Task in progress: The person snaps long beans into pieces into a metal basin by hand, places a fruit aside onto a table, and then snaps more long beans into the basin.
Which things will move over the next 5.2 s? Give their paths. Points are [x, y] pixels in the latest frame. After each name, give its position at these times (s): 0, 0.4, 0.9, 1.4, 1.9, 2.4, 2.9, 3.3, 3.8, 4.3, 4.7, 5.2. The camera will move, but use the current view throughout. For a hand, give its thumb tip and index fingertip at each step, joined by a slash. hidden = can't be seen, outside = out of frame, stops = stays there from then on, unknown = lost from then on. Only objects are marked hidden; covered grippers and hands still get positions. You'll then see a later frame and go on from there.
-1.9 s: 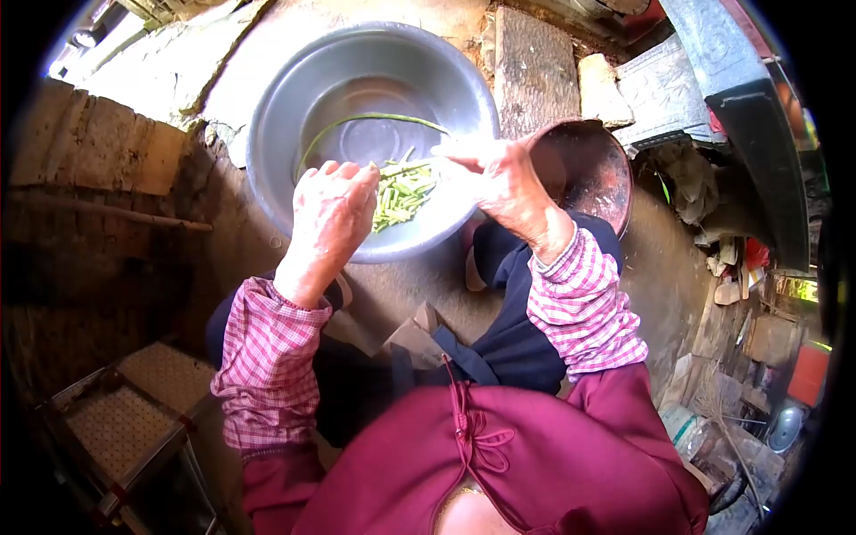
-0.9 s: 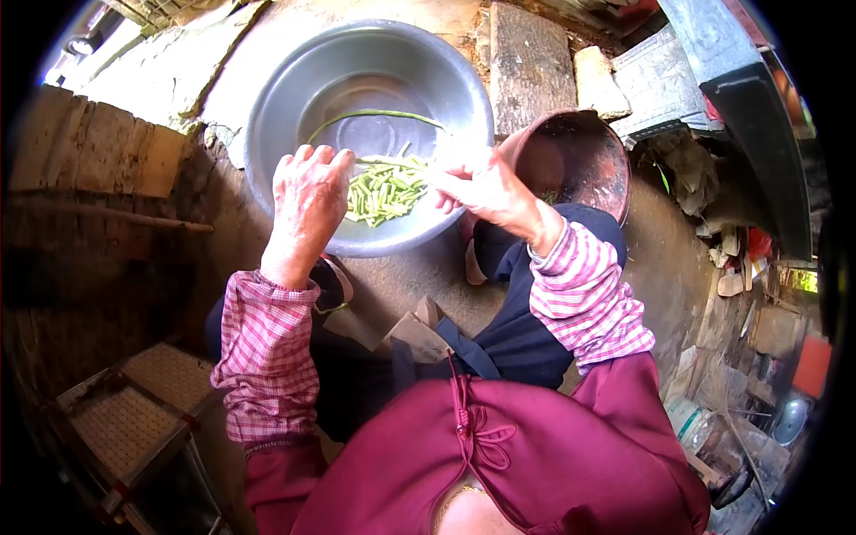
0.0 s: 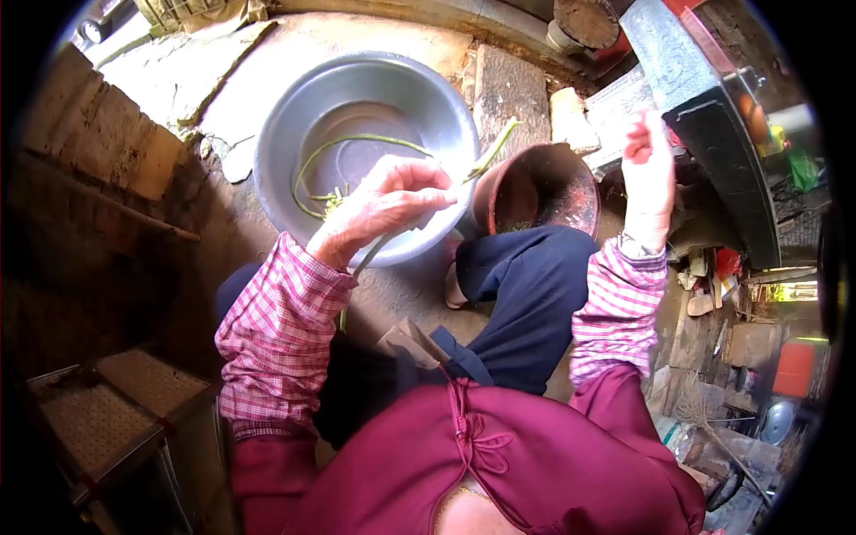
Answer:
long green bean: [417, 217] [409, 210] [428, 211] [411, 214] [381, 208] [378, 233] [397, 222] [384, 227] [412, 244] [412, 255] [401, 247] [379, 178]
left hand: [456, 201]/[455, 201] [432, 200]/[433, 199] [435, 216]/[431, 218] [424, 217]/[420, 212] [412, 194]/[414, 193] [415, 219]/[422, 207] [425, 219]/[426, 217] [427, 193]/[429, 194] [358, 135]/[366, 131] [384, 138]/[394, 139] [412, 172]/[412, 153] [388, 180]/[385, 173]
right hand: [651, 121]/[639, 113] [582, 215]/[580, 211] [550, 154]/[535, 144] [469, 223]/[473, 234] [506, 107]/[478, 118] [434, 190]/[428, 180] [447, 212]/[447, 219] [444, 206]/[430, 215] [528, 223]/[516, 218] [513, 212]/[508, 194] [395, 227]/[394, 233] [450, 176]/[444, 158]

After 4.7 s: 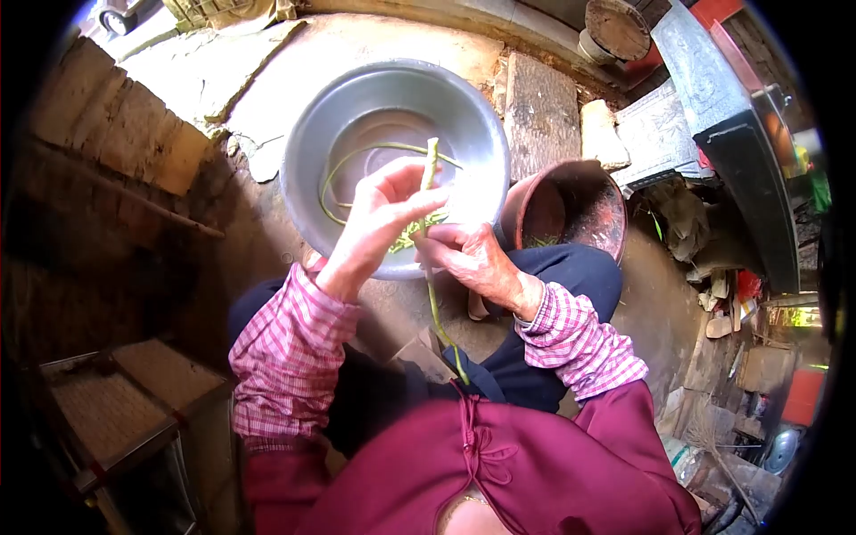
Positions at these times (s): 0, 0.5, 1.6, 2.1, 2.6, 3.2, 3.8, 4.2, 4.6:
long green bean: [428, 267] [408, 194] [409, 181] [376, 189] [356, 206] [386, 183] [388, 179] [391, 185] [404, 192]
left hand: [443, 194]/[444, 173] [418, 196]/[415, 189] [417, 188]/[419, 190] [391, 188]/[390, 192] [400, 207]/[394, 199] [386, 193]/[378, 188] [380, 186]/[373, 178] [387, 193]/[385, 196] [399, 198]/[396, 202]
right hand: [423, 246]/[422, 252] [481, 196]/[475, 178] [490, 160]/[471, 177] [469, 170]/[466, 169] [437, 220]/[430, 209] [501, 143]/[483, 140] [447, 190]/[451, 197] [515, 132]/[499, 139] [459, 171]/[452, 180]

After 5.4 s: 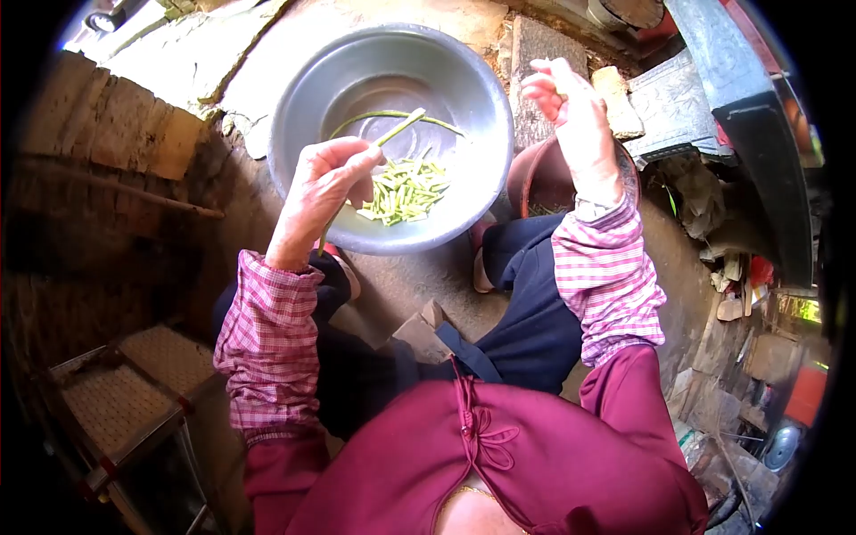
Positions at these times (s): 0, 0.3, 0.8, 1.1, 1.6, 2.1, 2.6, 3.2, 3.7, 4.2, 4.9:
long green bean: [374, 146] [388, 161] [373, 142] [369, 149] [336, 137] [385, 161] [360, 139] [392, 167] [358, 144] [360, 149] hidden
left hand: [378, 153]/[386, 164] [388, 167]/[389, 174] [356, 155]/[360, 148] [350, 150]/[350, 152] [328, 141]/[334, 146] [367, 164]/[372, 163] [349, 143]/[355, 146] [391, 174]/[393, 179] [344, 140]/[361, 140] [337, 125]/[380, 136] [321, 133]/[343, 135]
right hand: [555, 71]/[524, 74] [464, 121]/[460, 108] [437, 155]/[437, 156] [431, 168]/[433, 167] [519, 90]/[495, 89] [453, 135]/[448, 105] [481, 113]/[467, 109] [420, 172]/[410, 146] [492, 97]/[477, 77] [440, 148]/[432, 129] [595, 138]/[585, 134]

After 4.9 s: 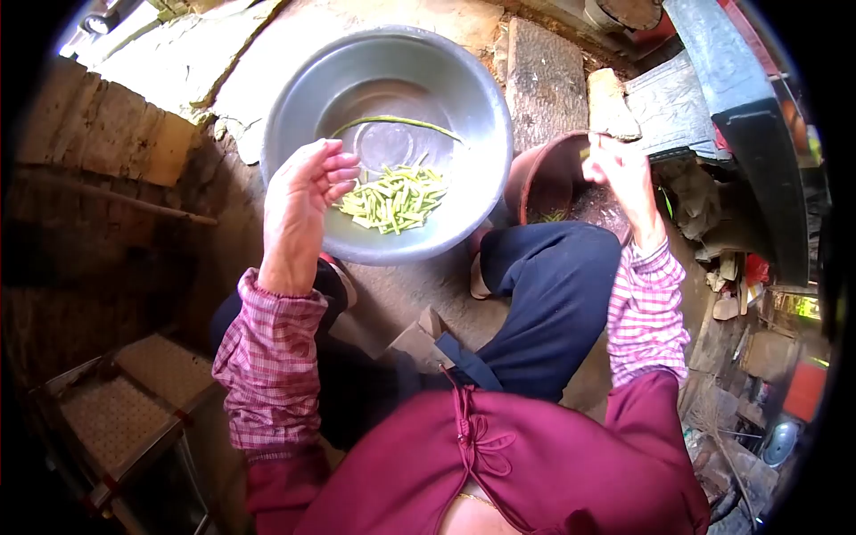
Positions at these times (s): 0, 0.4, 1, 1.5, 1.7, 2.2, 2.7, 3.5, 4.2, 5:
small orange-yellow fruit: hidden hidden [105, 513] [105, 513] [105, 513] [105, 513] [104, 512] [131, 451] [430, 67] [421, 100]
left hand: [317, 143]/[340, 144] [474, 248]/[477, 249] [402, 239]/[395, 225] [272, 316]/[246, 298] [275, 307]/[252, 291] [174, 437]/[163, 435] [111, 516]/[110, 526] [148, 454]/[112, 436] [401, 52]/[450, 53] [407, 103]/[417, 85]
right hand: [597, 146]/[587, 141] [546, 130]/[541, 120] [489, 133]/[489, 117] [595, 208]/[582, 196] [588, 229]/[579, 221] [583, 216]/[570, 210] [583, 222]/[572, 216] [567, 219]/[565, 208] [508, 73]/[481, 74] [453, 113]/[443, 89]

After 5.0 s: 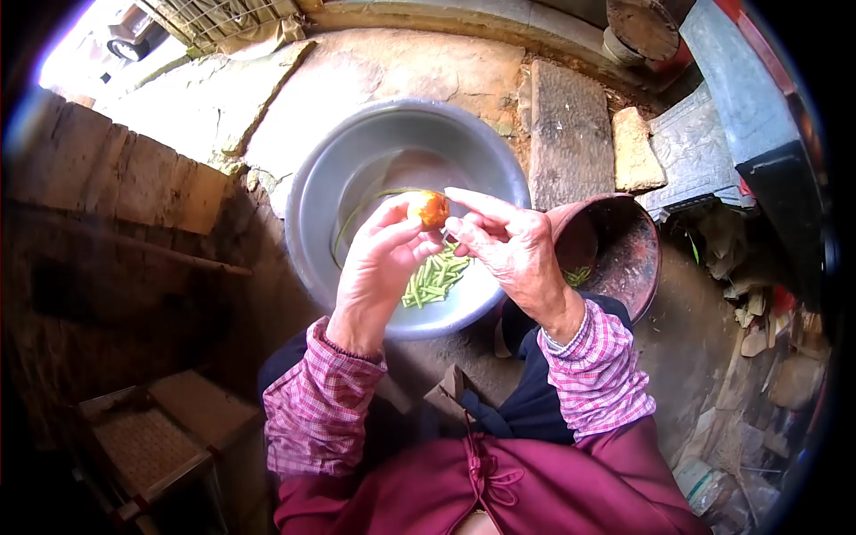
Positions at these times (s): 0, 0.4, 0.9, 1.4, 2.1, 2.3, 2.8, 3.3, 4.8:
small orange-yellow fruit: [428, 210] [424, 223] [406, 215] [427, 242] outside outside outside outside outside
left hand: [413, 220]/[424, 192] [426, 243]/[412, 209] [383, 212]/[424, 207] [407, 256]/[430, 209] outside outside outside outside unknown
right hand: [457, 229]/[449, 199] [454, 227]/[441, 202] [484, 198]/[462, 197] [465, 211]/[451, 206] [447, 215]/[435, 205] [445, 216]/[434, 203] [437, 227]/[423, 217] [425, 234]/[418, 210] [432, 241]/[424, 228]

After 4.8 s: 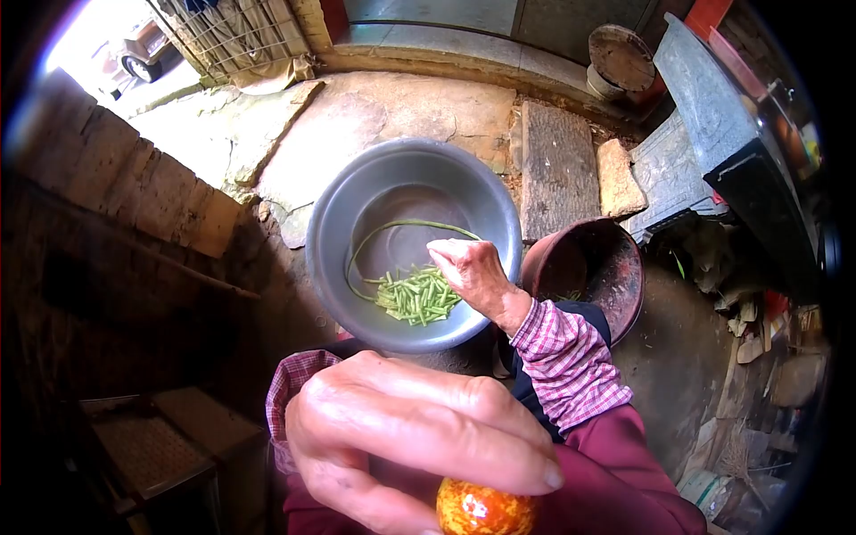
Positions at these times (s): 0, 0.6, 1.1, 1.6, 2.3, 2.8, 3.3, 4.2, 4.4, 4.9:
small orange-yellow fruit: [486, 507] [432, 509] [197, 475] outside outside outside outside outside [381, 238] [408, 201]
left hand: outside/[539, 477] outside/[507, 446] [187, 493]/[214, 465] outside outside outside outside outside [317, 242]/[416, 183] [359, 204]/[438, 157]
right hand: [438, 256]/[431, 246] [481, 216]/[478, 206] [524, 204]/[519, 205] [511, 204]/[508, 201] [502, 203]/[499, 199] [505, 203]/[503, 194] [508, 202]/[506, 194] [506, 202]/[504, 193] [505, 205]/[503, 194] [493, 209]/[492, 197]

